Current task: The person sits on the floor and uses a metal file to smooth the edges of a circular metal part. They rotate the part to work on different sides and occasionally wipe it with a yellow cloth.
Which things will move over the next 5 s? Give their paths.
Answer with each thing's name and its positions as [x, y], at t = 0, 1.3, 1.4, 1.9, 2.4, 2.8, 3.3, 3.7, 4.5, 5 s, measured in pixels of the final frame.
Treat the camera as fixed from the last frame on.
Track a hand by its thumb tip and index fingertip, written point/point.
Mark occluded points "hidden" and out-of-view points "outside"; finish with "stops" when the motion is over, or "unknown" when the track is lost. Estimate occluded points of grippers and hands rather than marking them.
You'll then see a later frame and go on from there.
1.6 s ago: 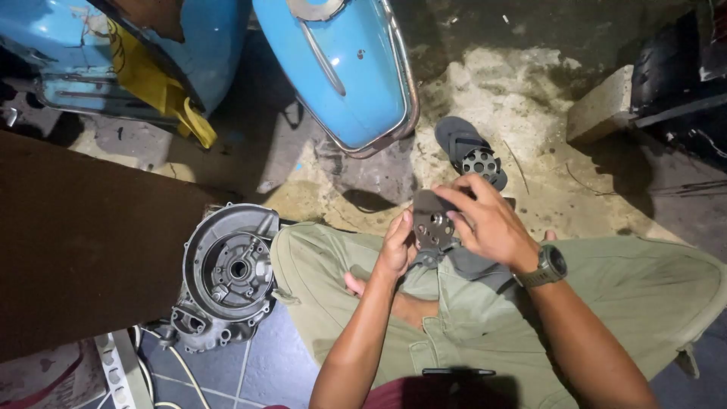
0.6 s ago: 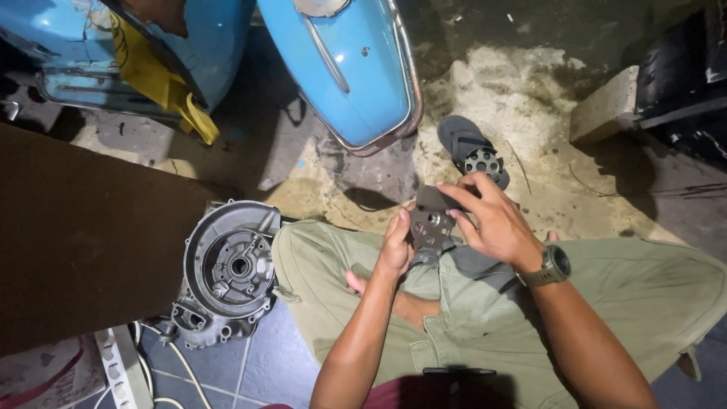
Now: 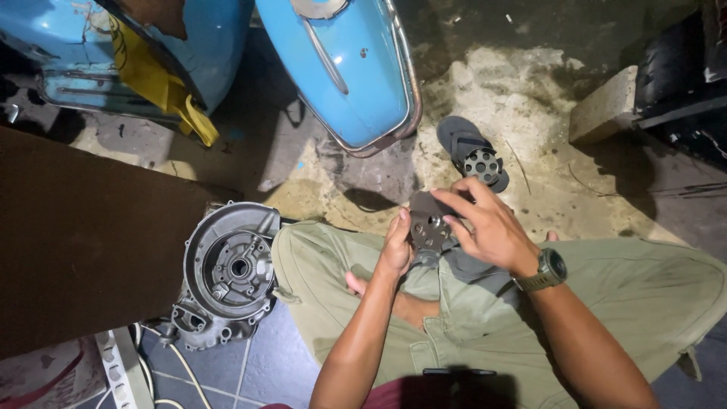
flat metal file: [461, 208] [453, 216] [467, 205] [471, 203] [460, 207] [460, 207] [449, 213] [451, 211] [477, 197] [477, 192]
toothed metal plate with center shaft: [431, 227] [425, 234] [429, 226] [428, 228] [430, 232] [430, 232] [425, 242] [425, 242] [427, 210] [409, 199]
left hand: [401, 207]/[428, 207] [415, 225]/[418, 227] [414, 221]/[422, 212] [421, 219]/[429, 218] [425, 230]/[432, 224] [423, 226]/[431, 221] [425, 222]/[432, 226] [424, 221]/[429, 233] [417, 209]/[413, 188] [414, 203]/[394, 196]
right hand: [449, 219]/[434, 196] [441, 224]/[422, 203] [455, 214]/[439, 189] [454, 211]/[439, 193] [445, 218]/[427, 201] [448, 217]/[426, 202] [436, 225]/[416, 211] [439, 222]/[417, 206] [464, 202]/[454, 169] [466, 196]/[460, 164]

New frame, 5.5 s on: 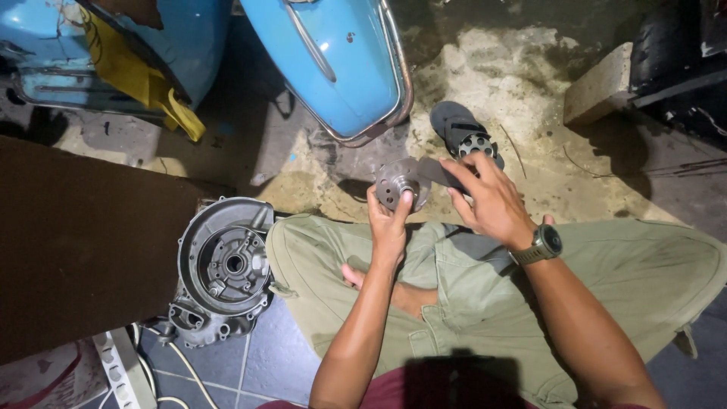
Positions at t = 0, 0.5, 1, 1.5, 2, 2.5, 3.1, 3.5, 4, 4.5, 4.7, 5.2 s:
flat metal file: [466, 185] [466, 186] [463, 188] [464, 186] [468, 185] [468, 186] [460, 187] [459, 194] [480, 174] [512, 153] [521, 141] [541, 126]
toothed metal plate with center shaft: [403, 187] [410, 189] [419, 198] [418, 199] [416, 198] [420, 199] [398, 193] [397, 188] [386, 187] [394, 187] [405, 190] [424, 176]
left hand: [410, 192]/[392, 183] [424, 199]/[399, 183] [439, 207]/[415, 188] [438, 206]/[416, 190] [433, 202]/[414, 188] [438, 204]/[420, 190] [410, 193]/[391, 185] [408, 194]/[387, 185] [395, 189]/[372, 182] [419, 196]/[374, 180] [431, 196]/[381, 176] [438, 178]/[399, 151]
right hand: [453, 191]/[443, 165] [452, 194]/[442, 169] [447, 194]/[435, 172] [448, 192]/[432, 172] [452, 191]/[440, 169] [450, 192]/[439, 172] [448, 196]/[439, 171] [442, 199]/[433, 174] [466, 183]/[464, 145] [510, 141]/[532, 104] [526, 125]/[549, 94] [547, 111]/[574, 80]

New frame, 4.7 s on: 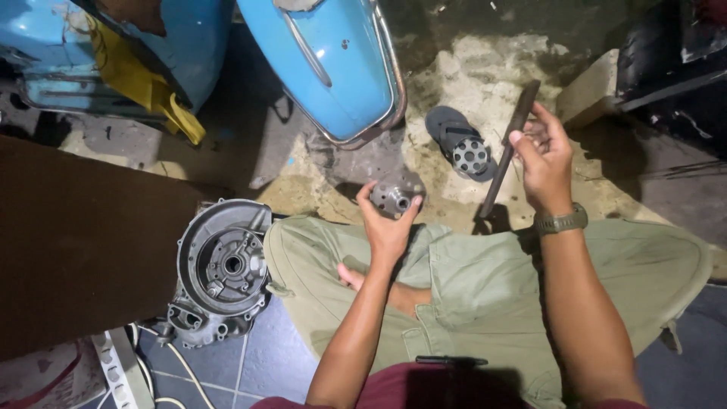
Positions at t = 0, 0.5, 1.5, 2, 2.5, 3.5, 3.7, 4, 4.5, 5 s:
flat metal file: [509, 150] [528, 136] [468, 188] [463, 180] [471, 174] [448, 176] [457, 169] [475, 172] [453, 195] [349, 222]
toothed metal plate with center shaft: [398, 197] [413, 183] [409, 173] [409, 177] [400, 177] [398, 186] [398, 185] [403, 175] [267, 241] [229, 279]
round metal drum with large holes: [470, 157] [470, 157] [482, 147] [477, 147] [477, 144] [427, 156] [436, 149] [452, 152] [412, 195] [278, 239]
left hand: [422, 202]/[375, 183] [429, 185]/[392, 158] [422, 167]/[410, 165] [424, 170]/[409, 170] [416, 174]/[403, 177] [395, 189]/[392, 191] [394, 187]/[393, 190] [406, 174]/[404, 175] [261, 252]/[249, 243] [218, 289]/[206, 284]
right hand: [514, 134]/[535, 105] [534, 122]/[559, 92] [471, 165]/[474, 172] [464, 163]/[476, 163] [475, 155]/[489, 153] [437, 165]/[448, 155] [449, 161]/[459, 147] [467, 166]/[479, 148] [441, 194]/[445, 175] [329, 228]/[340, 201]

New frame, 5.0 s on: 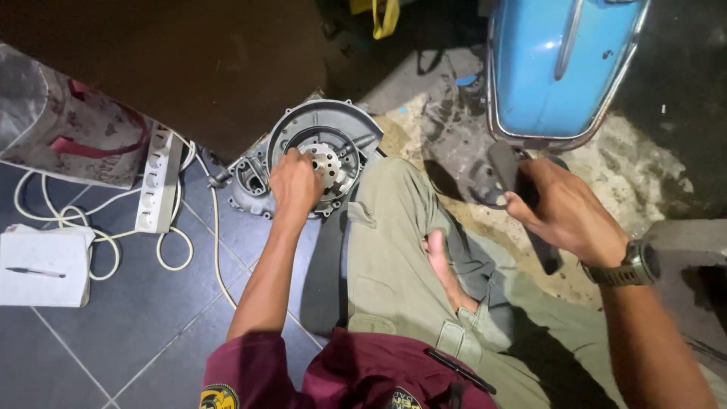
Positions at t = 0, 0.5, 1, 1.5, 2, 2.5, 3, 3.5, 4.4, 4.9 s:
flat metal file: [525, 208] [448, 194] [458, 208] [503, 218] [563, 231] [596, 244] [609, 252] [620, 269] [616, 267] [605, 265]
round metal drum with large holes: [493, 181] [411, 168] [423, 179] [470, 185] [527, 188] [545, 220] [555, 232] [540, 228] [535, 233] [538, 236]
left hand: [316, 171]/[309, 159] [317, 175]/[306, 162] [320, 172]/[301, 152] [416, 173]/[469, 164] [485, 160]/[517, 164] [521, 176]/[549, 208] [550, 231]/[576, 210] [532, 230]/[554, 207] [523, 228]/[549, 213] [529, 232]/[557, 218]
right hand: [505, 200]/[524, 183] [439, 198]/[447, 159] [444, 212]/[453, 173] [499, 223]/[503, 190] [559, 229]/[569, 195] [596, 245]/[620, 215] [597, 240]/[611, 209] [599, 255]/[595, 227] [592, 257]/[588, 231] [581, 262]/[578, 233]

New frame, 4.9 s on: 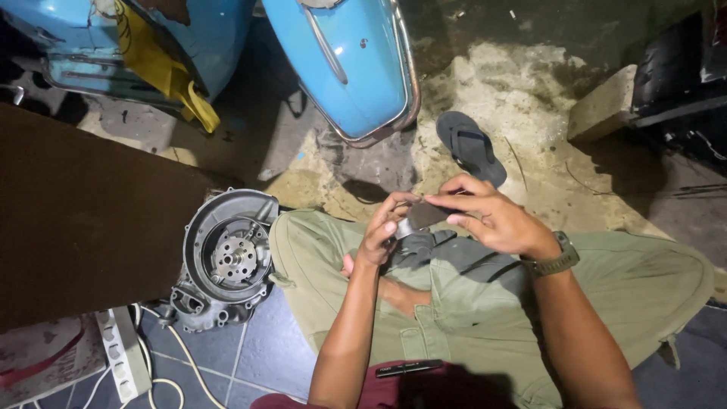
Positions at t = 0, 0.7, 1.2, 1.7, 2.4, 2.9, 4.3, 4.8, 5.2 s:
flat metal file: [466, 212] [461, 216] [463, 214] [470, 209] [467, 208] [463, 212] [460, 209] [445, 208] [468, 190]
round metal drum with large holes: [407, 222] [405, 225] [402, 222] [402, 223] [401, 222] [402, 223] [397, 225] [402, 225] [389, 218]
left hand: [392, 227]/[417, 195] [390, 229]/[416, 197] [381, 227]/[412, 194] [377, 226]/[408, 194] [374, 226]/[405, 196] [384, 225]/[411, 191] [365, 218]/[403, 190] [376, 216]/[407, 189] [349, 209]/[400, 181]
right hand: [449, 221]/[428, 201] [447, 225]/[425, 205] [451, 216]/[428, 198] [456, 212]/[436, 194] [454, 212]/[435, 192] [450, 217]/[429, 199] [448, 216]/[428, 195] [437, 218]/[416, 196] [454, 199]/[447, 163]

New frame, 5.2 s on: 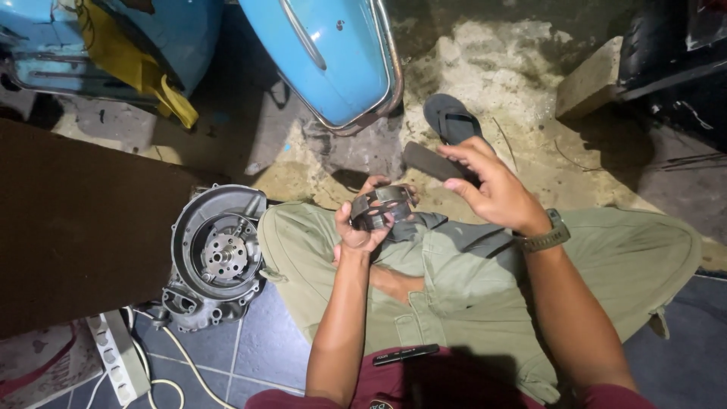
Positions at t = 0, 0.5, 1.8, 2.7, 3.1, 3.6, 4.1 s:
flat metal file: [460, 176] [446, 186] [442, 186] [462, 170] [468, 178] [466, 183] [476, 178]
round metal drum with large holes: [381, 208] [389, 200] [391, 199] [391, 190] [403, 189] [406, 190] [400, 185]
left hand: [339, 200]/[391, 169] [371, 211]/[387, 170] [374, 214]/[384, 173] [407, 216]/[380, 165] [430, 207]/[379, 162] stops
right hand: [447, 186]/[437, 149] [440, 189]/[424, 168] [433, 187]/[420, 171] [451, 173]/[440, 150] [448, 183]/[442, 157] [438, 193]/[431, 174] [452, 187]/[444, 165]

